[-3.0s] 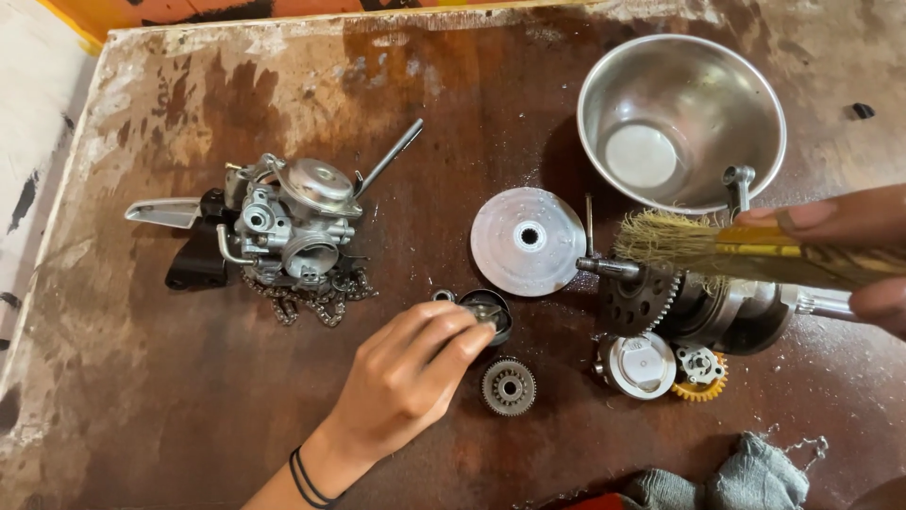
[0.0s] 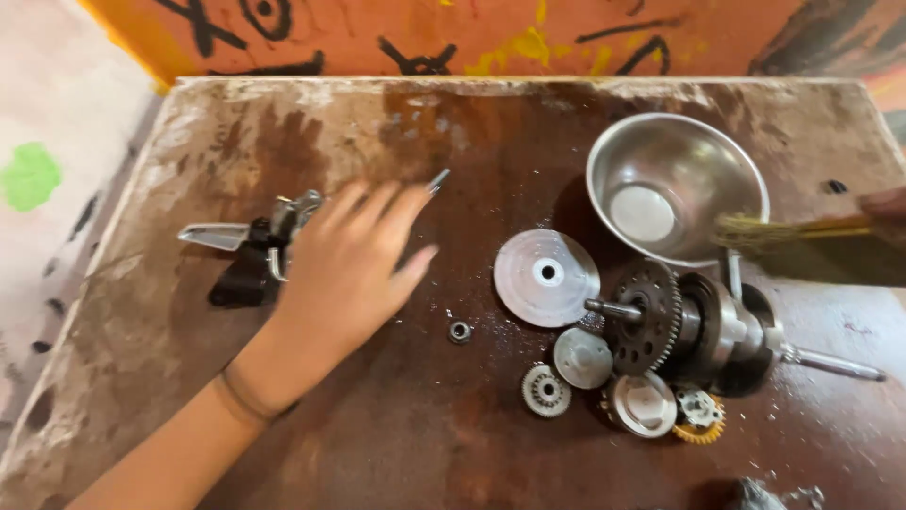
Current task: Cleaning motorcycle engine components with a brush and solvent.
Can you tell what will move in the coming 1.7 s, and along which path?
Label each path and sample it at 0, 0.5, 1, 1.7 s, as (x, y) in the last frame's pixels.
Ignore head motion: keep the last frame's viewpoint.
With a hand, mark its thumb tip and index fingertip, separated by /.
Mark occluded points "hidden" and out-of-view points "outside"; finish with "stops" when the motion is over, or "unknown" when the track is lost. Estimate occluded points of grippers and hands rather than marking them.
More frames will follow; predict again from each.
wooden paintbrush with red tip: hidden hidden (809, 193) (681, 173)
thin metal rod: (436, 181) (386, 220) (474, 187) (447, 344)
left hand: (428, 252)/(421, 189) (440, 183)/(442, 175) (458, 199)/(450, 175) (459, 322)/(458, 303)

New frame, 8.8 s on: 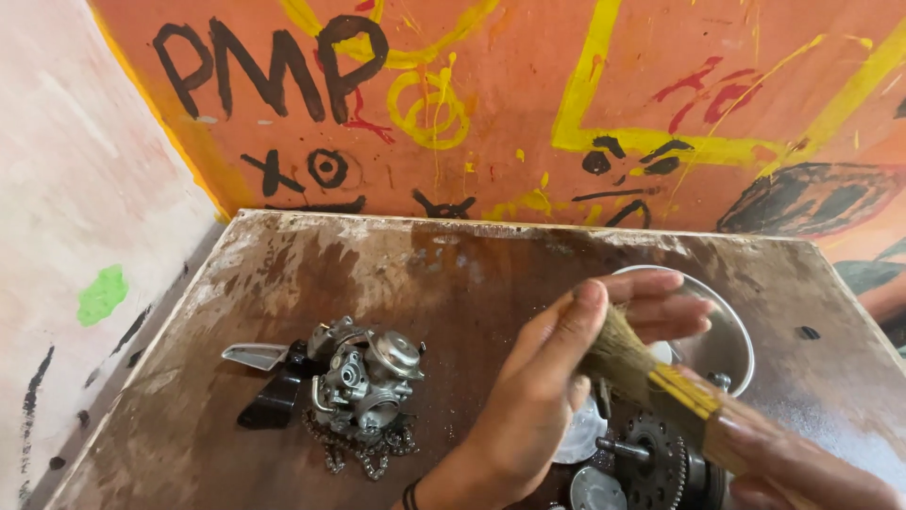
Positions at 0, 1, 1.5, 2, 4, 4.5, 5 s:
wooden paintbrush with red tip: hidden (639, 474) (664, 437) (564, 471) (671, 460) (618, 455) (636, 457)
thin metal rod: (543, 304) (544, 281) (539, 300) (535, 296) (568, 334) (555, 334) (574, 352)
left hand: (585, 280)/(673, 280) (565, 279)/(611, 267) (567, 293)/(603, 293) (563, 288)/(606, 307) (613, 356)/(648, 314) (588, 348)/(611, 346) (599, 370)/(610, 360)

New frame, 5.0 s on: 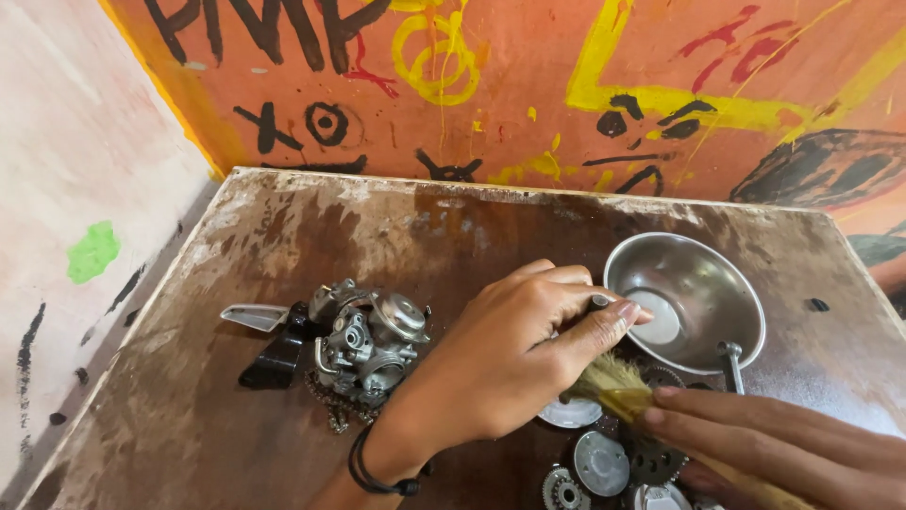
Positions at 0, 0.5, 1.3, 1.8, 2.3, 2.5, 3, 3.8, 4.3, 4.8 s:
wooden paintbrush with red tip: (648, 414) (660, 376) (654, 377) (648, 390) (667, 371) (661, 373) (750, 338) (680, 316) (645, 331) (673, 326)
thin metal rod: (597, 305) (568, 364) (570, 366) (569, 363) (573, 351) (572, 352) (574, 363) (590, 344) (571, 346) hidden
left hand: (627, 321)/(634, 314) (605, 330)/(599, 324) (592, 324)/(592, 328) (593, 328)/(613, 322) (592, 315)/(609, 267) (593, 319)/(598, 258) (592, 353)/(545, 321) (585, 354)/(579, 340) (577, 350)/(590, 325) (576, 346)/(588, 320)
right hand: (680, 472)/(635, 416) (643, 390)/(616, 359) (634, 391)/(605, 355) (645, 401)/(610, 367) (639, 381)/(614, 338) (649, 379)/(625, 336) (711, 350)/(697, 317) (653, 332)/(642, 322) (636, 336)/(626, 329) (644, 342)/(638, 338)

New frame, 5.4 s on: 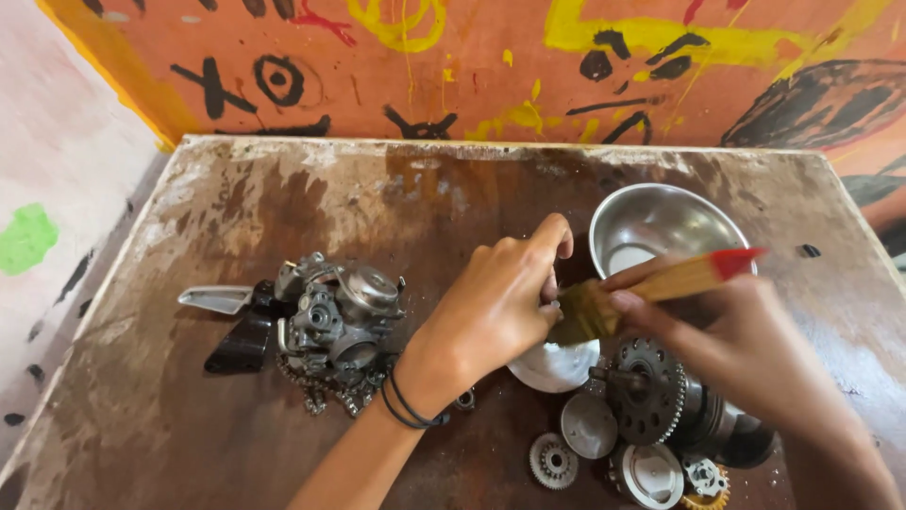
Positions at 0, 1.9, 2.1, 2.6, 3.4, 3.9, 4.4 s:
wooden paintbrush with red tip: (644, 290) hidden (800, 454) (751, 504) outside outside outside
left hand: (552, 299)/(562, 254) (569, 291)/(570, 264) (567, 292)/(565, 256) (584, 296)/(566, 231) (715, 453)/(739, 395) (688, 359)/(715, 282) (568, 299)/(585, 240)

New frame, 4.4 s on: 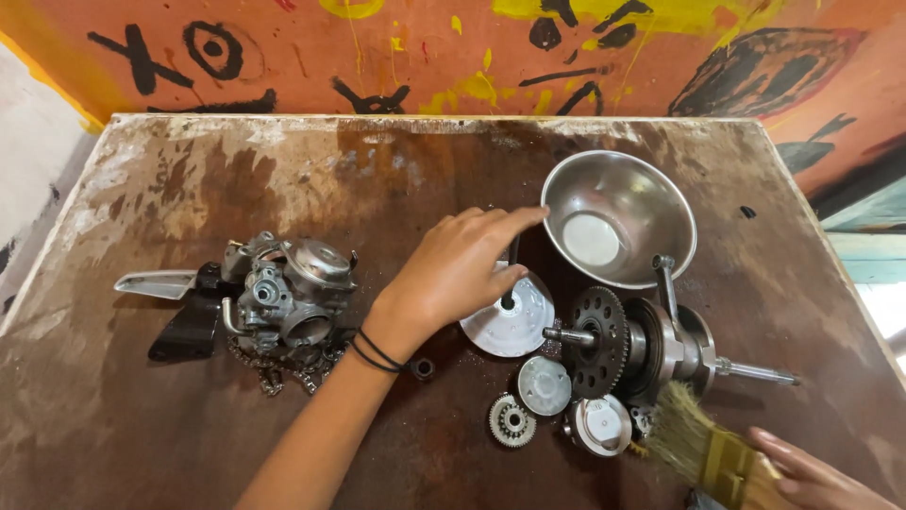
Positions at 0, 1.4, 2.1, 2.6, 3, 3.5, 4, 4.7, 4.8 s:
wooden paintbrush with red tip: (736, 470) (566, 389) (574, 394) (565, 386) (572, 386) (573, 395) (575, 395) (573, 386) (562, 385)
left hand: (524, 271)/(539, 213) (543, 288)/(528, 272) (538, 287)/(529, 278) (546, 293)/(529, 280) (546, 296)/(536, 284) (548, 292)/(529, 281) (547, 292)/(527, 286) (552, 284)/(527, 277) (551, 284)/(526, 280)
right hand: (876, 465)/(864, 429) (541, 408)/(545, 364) (541, 400)/(549, 360) (542, 394)/(549, 358) (539, 392)/(552, 355) (540, 391)/(551, 356) (534, 394)/(548, 355) (533, 385)/(545, 354) (533, 384)/(544, 351)

